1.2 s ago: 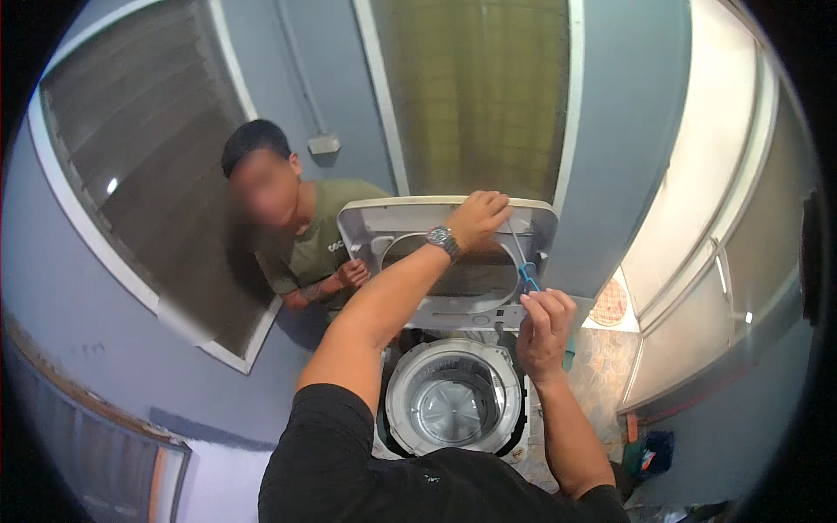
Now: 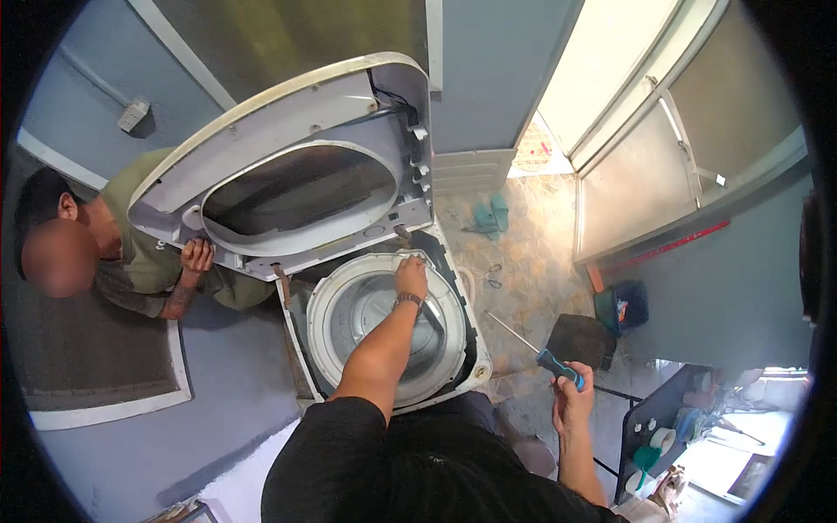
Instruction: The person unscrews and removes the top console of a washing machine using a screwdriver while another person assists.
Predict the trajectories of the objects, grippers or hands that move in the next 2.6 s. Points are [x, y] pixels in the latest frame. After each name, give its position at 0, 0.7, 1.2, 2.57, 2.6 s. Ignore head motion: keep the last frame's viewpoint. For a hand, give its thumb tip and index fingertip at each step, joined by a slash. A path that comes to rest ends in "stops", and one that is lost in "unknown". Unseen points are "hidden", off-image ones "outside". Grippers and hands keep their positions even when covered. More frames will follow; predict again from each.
blue-handled screwdriver: [544, 357] [229, 304] [173, 295] [151, 302] [153, 302]
left hand: [424, 265]/[420, 262] [174, 197]/[133, 166] [187, 170]/[174, 151] [184, 176]/[168, 157] [184, 176]/[168, 157]
right hand: [561, 377]/[572, 364] [275, 355]/[262, 330] [202, 343]/[181, 321] [150, 343]/[169, 303] [154, 344]/[172, 304]

